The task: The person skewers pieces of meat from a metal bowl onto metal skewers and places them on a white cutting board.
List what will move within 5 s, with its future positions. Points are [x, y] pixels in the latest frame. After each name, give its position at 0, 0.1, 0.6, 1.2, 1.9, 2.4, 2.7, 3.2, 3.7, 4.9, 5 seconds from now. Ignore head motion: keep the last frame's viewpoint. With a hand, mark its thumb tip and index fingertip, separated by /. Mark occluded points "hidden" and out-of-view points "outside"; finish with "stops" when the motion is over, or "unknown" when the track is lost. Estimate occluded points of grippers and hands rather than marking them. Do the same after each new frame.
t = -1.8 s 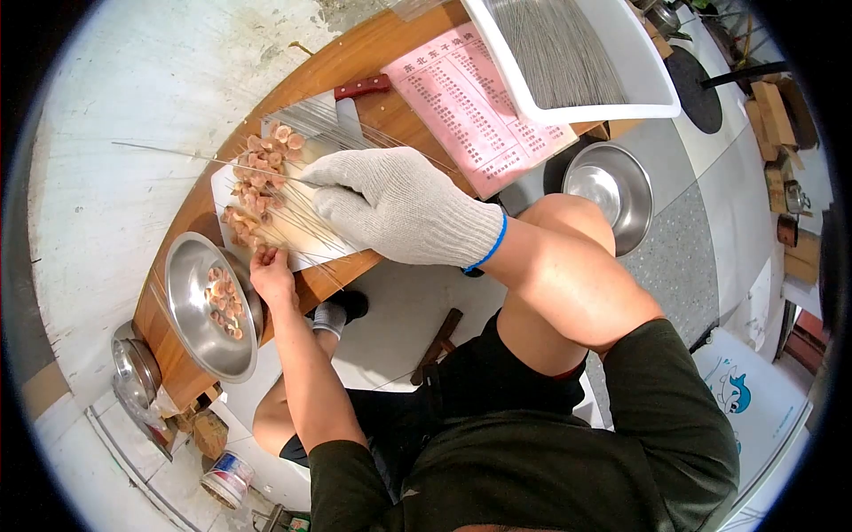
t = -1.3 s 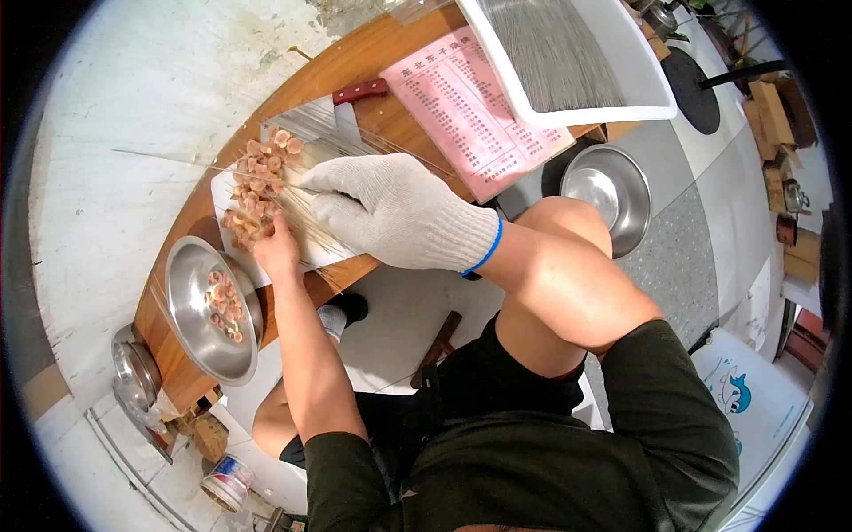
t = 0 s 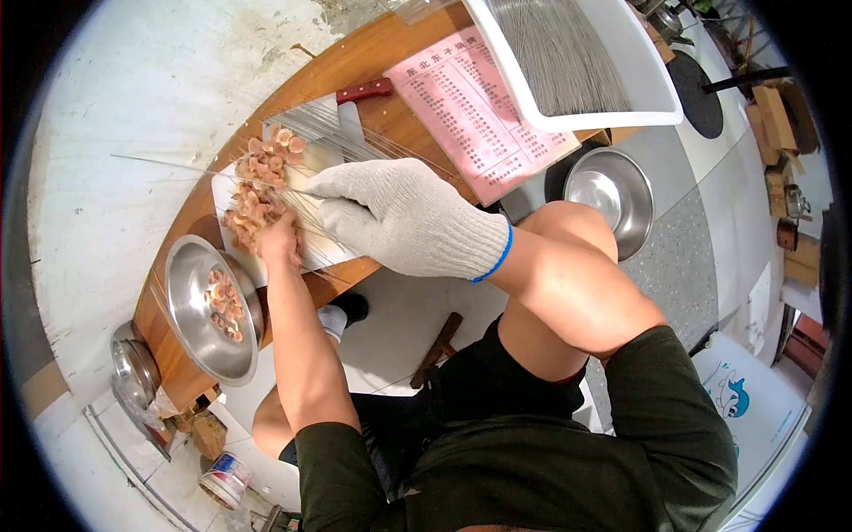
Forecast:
thin metal skewer: [214, 172] [215, 171] [218, 170] [225, 168] [231, 151] [236, 140] [240, 134] [237, 133] [240, 129] [199, 169] [188, 195]
bunch of finished meat skewers: [262, 190] [263, 190] [263, 184] [263, 183] [263, 180] [268, 174] [271, 170] [270, 170] [270, 167] [250, 198] [250, 198]
left hand: [291, 212]/[291, 218] [289, 214]/[285, 224] [285, 221]/[280, 212] [289, 209]/[278, 206] [293, 209]/[281, 206] [292, 205]/[286, 161] [289, 200]/[289, 163] [293, 203]/[290, 190] [301, 199]/[301, 192] [270, 292]/[247, 278] [253, 324]/[231, 318]
right hand: [334, 215]/[331, 200] [334, 215]/[334, 200] [341, 211]/[331, 190] [347, 206]/[330, 185] [353, 200]/[341, 177] [362, 191]/[362, 183] [365, 183]/[362, 175] [354, 189]/[350, 165] [356, 188]/[349, 161] [334, 207]/[314, 181] [322, 229]/[305, 199]

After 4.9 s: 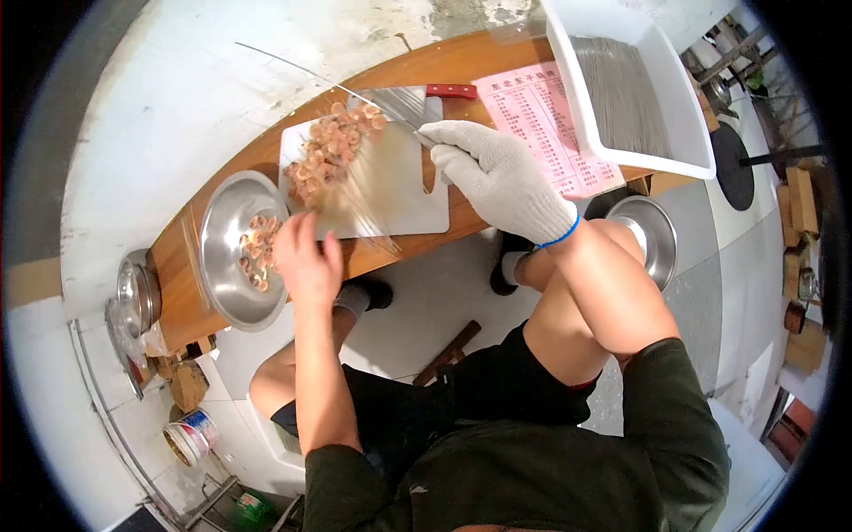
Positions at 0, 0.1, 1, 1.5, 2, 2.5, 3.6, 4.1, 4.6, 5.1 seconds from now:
large steel bowl: [246, 250] [247, 253] [282, 250] stops
thin metal skewer: [335, 85] [318, 102] [345, 302] [339, 215] [334, 226] [338, 300] [325, 345] stops
round meat slice with dark center: hidden hidden hidden hidden hidden [263, 275] [264, 311] [265, 314] stops
left hand: [329, 235]/[313, 214] [294, 267]/[275, 254] [252, 257]/[258, 258] [291, 255]/[287, 240] [293, 256]/[289, 240] [261, 281]/[260, 270] [257, 317]/[262, 305] stops
right hand: [446, 156]/[430, 133] [432, 169]/[419, 144] [413, 293]/[401, 280] [424, 275]/[413, 264] [416, 287]/[407, 274] [408, 336]/[398, 318] [414, 375]/[398, 356] [413, 379]/[400, 361] [413, 378]/[401, 363] [410, 383]/[400, 369]

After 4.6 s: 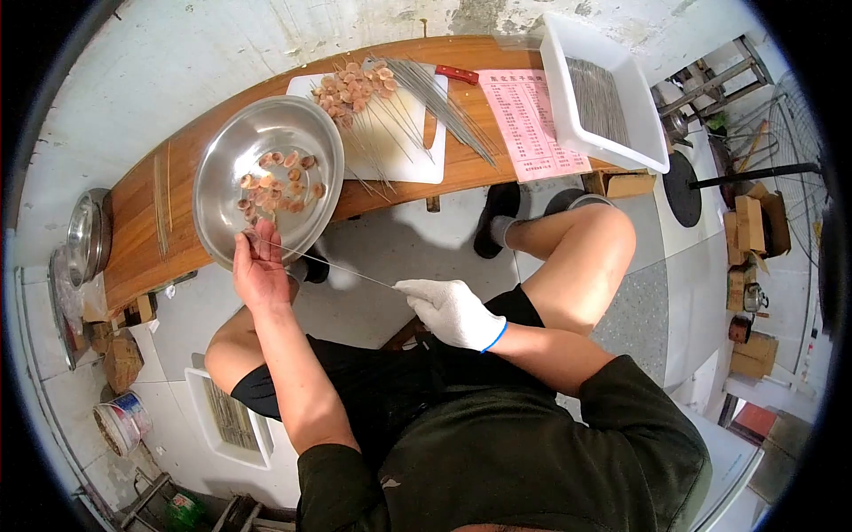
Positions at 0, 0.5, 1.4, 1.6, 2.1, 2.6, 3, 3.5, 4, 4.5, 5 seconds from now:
thin metal skewer: [325, 262] [322, 266] [324, 268] [326, 270] [338, 283] [351, 293] [357, 291] [361, 291] [363, 292] [369, 291] [379, 291]
round meat slice with dark center: [249, 235] [252, 236] [260, 236] [263, 237] [273, 241] [288, 246] [298, 249] [304, 248] [310, 248] [320, 248] [337, 254]
left hand: [239, 236]/[250, 227] [240, 237]/[251, 228] [249, 238]/[261, 232] [252, 236]/[263, 231] [258, 240]/[271, 232] [274, 246]/[287, 242] [285, 248]/[297, 246] [290, 247]/[303, 245] [296, 248]/[309, 244] [306, 247]/[320, 245] [325, 250]/[337, 248]
right hand: [415, 301]/[403, 286] [411, 307]/[399, 294] [412, 309]/[399, 296] [412, 310]/[399, 299] [421, 328]/[406, 316] [432, 344]/[416, 330] [435, 336]/[422, 325] stops

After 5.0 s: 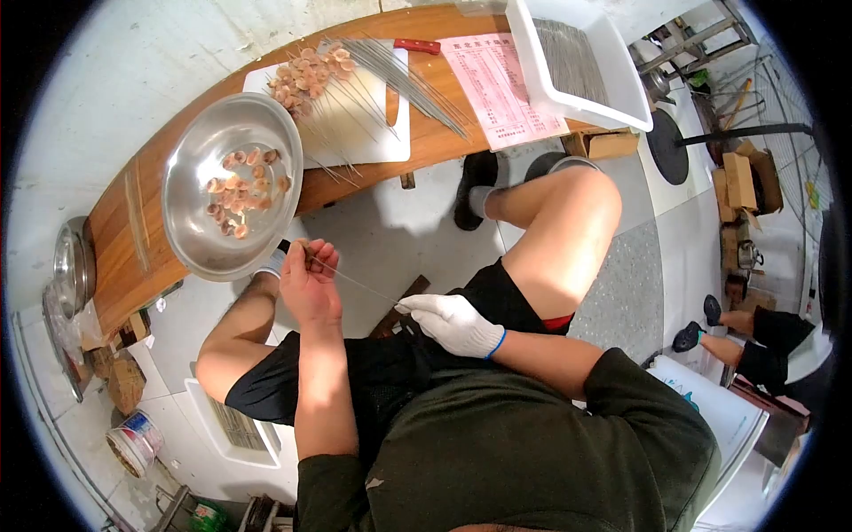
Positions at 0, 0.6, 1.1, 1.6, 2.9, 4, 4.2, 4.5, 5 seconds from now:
thin metal skewer: [351, 281] [362, 266] [347, 216] [341, 223] [317, 249] [315, 256] stops
round meat slice with dark center: [305, 249] [326, 241] [335, 206] [326, 212] [307, 244] [306, 251] stops
small meat piece: hidden hidden hidden [240, 201] [241, 221] stops
left hand: [292, 246]/[304, 242] [314, 239]/[326, 232] [257, 205]/[251, 198] [254, 199]/[251, 200] [233, 231]/[241, 212] stops
right hand: [416, 317]/[405, 306] [411, 302]/[400, 295] [417, 278]/[402, 270] [412, 277]/[400, 268] [406, 294]/[390, 285] stops

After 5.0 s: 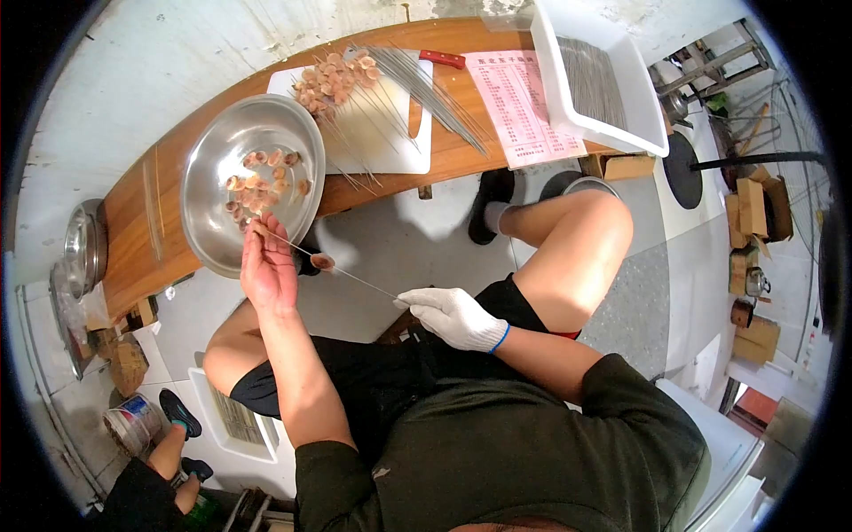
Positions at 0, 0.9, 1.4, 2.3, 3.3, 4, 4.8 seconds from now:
thin metal skewer: [330, 266] [329, 267] [345, 258] [340, 255] [344, 241] [344, 253] [334, 263]
round meat slice with dark center: [322, 261] [322, 262] [331, 249] [326, 247] [335, 236] [328, 245] [321, 256]
small meat piece: [257, 227] [254, 230] [210, 240] hidden hidden hidden hidden
pale round meat slice: hidden hidden hidden hidden hidden [237, 197] [259, 217]
left hand: [248, 235]/[256, 217] [248, 237]/[257, 218] [200, 248]/[209, 238] [223, 222]/[232, 215] [248, 179]/[235, 184] [239, 191]/[241, 190] [247, 223]/[258, 206]
right hand: [417, 312]/[404, 301] [416, 311]/[403, 302] [419, 304]/[407, 295] [414, 301]/[401, 291] [411, 289]/[399, 286] [414, 298]/[403, 289] [414, 309]/[401, 299]

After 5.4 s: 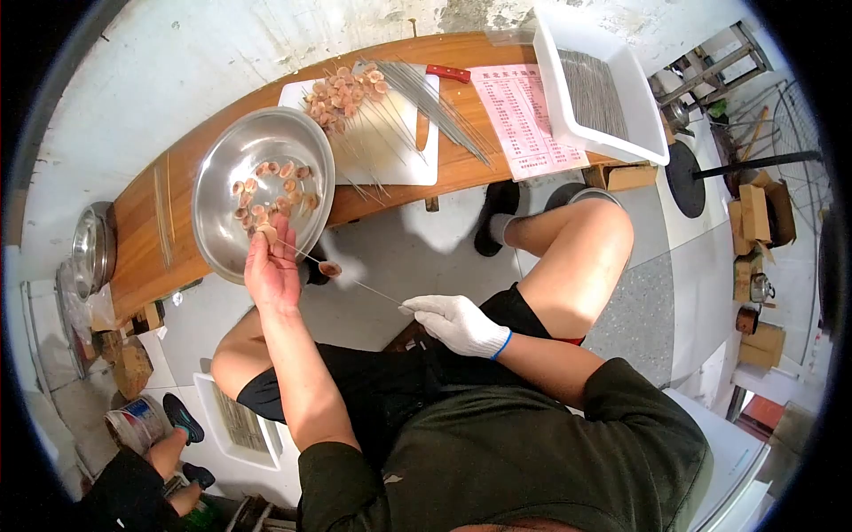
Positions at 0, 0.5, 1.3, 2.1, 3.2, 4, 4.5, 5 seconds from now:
left hand: [255, 236]/[264, 222] [255, 238]/[263, 226] [255, 237]/[263, 225] [259, 237]/[271, 231] [261, 241]/[273, 233] [271, 242]/[279, 232] stops

